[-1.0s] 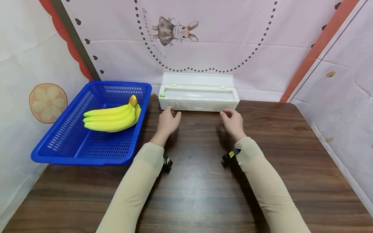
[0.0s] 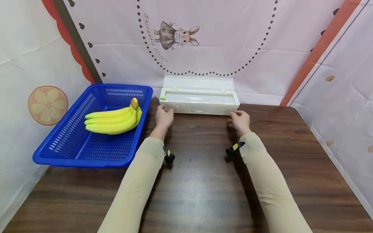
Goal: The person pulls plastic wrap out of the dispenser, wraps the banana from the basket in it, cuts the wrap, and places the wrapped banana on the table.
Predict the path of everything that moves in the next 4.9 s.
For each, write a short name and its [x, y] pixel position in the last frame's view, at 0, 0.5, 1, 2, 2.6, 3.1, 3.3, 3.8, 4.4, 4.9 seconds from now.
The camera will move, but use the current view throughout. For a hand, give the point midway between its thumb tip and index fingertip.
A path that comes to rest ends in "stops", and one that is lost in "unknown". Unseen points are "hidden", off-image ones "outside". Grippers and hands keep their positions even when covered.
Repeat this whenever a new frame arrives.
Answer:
clear plastic wrap: [199, 108] [199, 108] [199, 107] [200, 107] [200, 105] [200, 103] [200, 102] stops
left hand: [165, 106] [165, 104] [167, 104] [165, 105] [166, 103] [166, 99] [165, 99] [165, 97] stops
right hand: [230, 111] [230, 110] [230, 109] [229, 107] [230, 105] [230, 103] [231, 102] [232, 101] stops

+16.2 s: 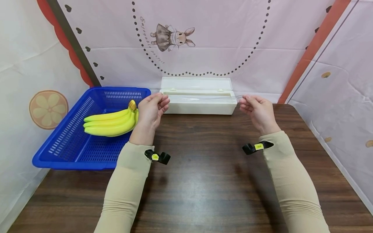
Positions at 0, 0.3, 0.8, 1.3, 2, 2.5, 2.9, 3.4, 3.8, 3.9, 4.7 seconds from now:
right hand: [243, 95] [243, 96] [244, 96] [245, 96] [246, 95] [247, 95] [247, 94] stops

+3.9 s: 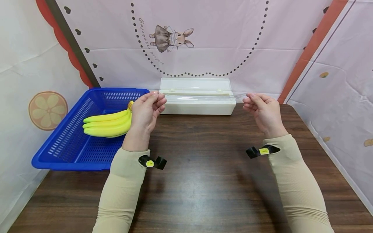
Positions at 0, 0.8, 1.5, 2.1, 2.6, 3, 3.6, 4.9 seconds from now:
clear plastic wrap: [200, 98] [201, 98] [200, 98] [200, 99] [200, 100] [201, 104] [200, 107] [201, 114]
left hand: [155, 91] [154, 91] [154, 91] [154, 91] [154, 94] [154, 98] [153, 103] [152, 115]
right hand: [247, 93] [248, 93] [250, 93] [250, 95] [250, 98] [251, 101] [252, 105] [252, 115]

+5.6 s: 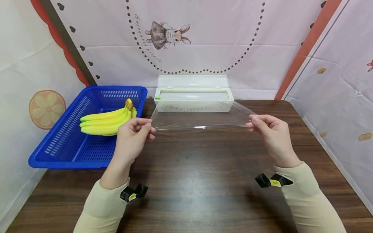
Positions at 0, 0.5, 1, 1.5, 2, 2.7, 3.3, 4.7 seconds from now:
clear plastic wrap: [198, 115] [198, 119] [198, 122] [198, 124] [198, 127] [197, 130] [196, 132] [195, 135]
left hand: [149, 123] [148, 128] [149, 135] [151, 140] [152, 147] [154, 155] [153, 160] [152, 168]
right hand: [249, 118] [247, 124] [246, 130] [244, 135] [241, 143] [238, 154] [235, 159] [237, 166]

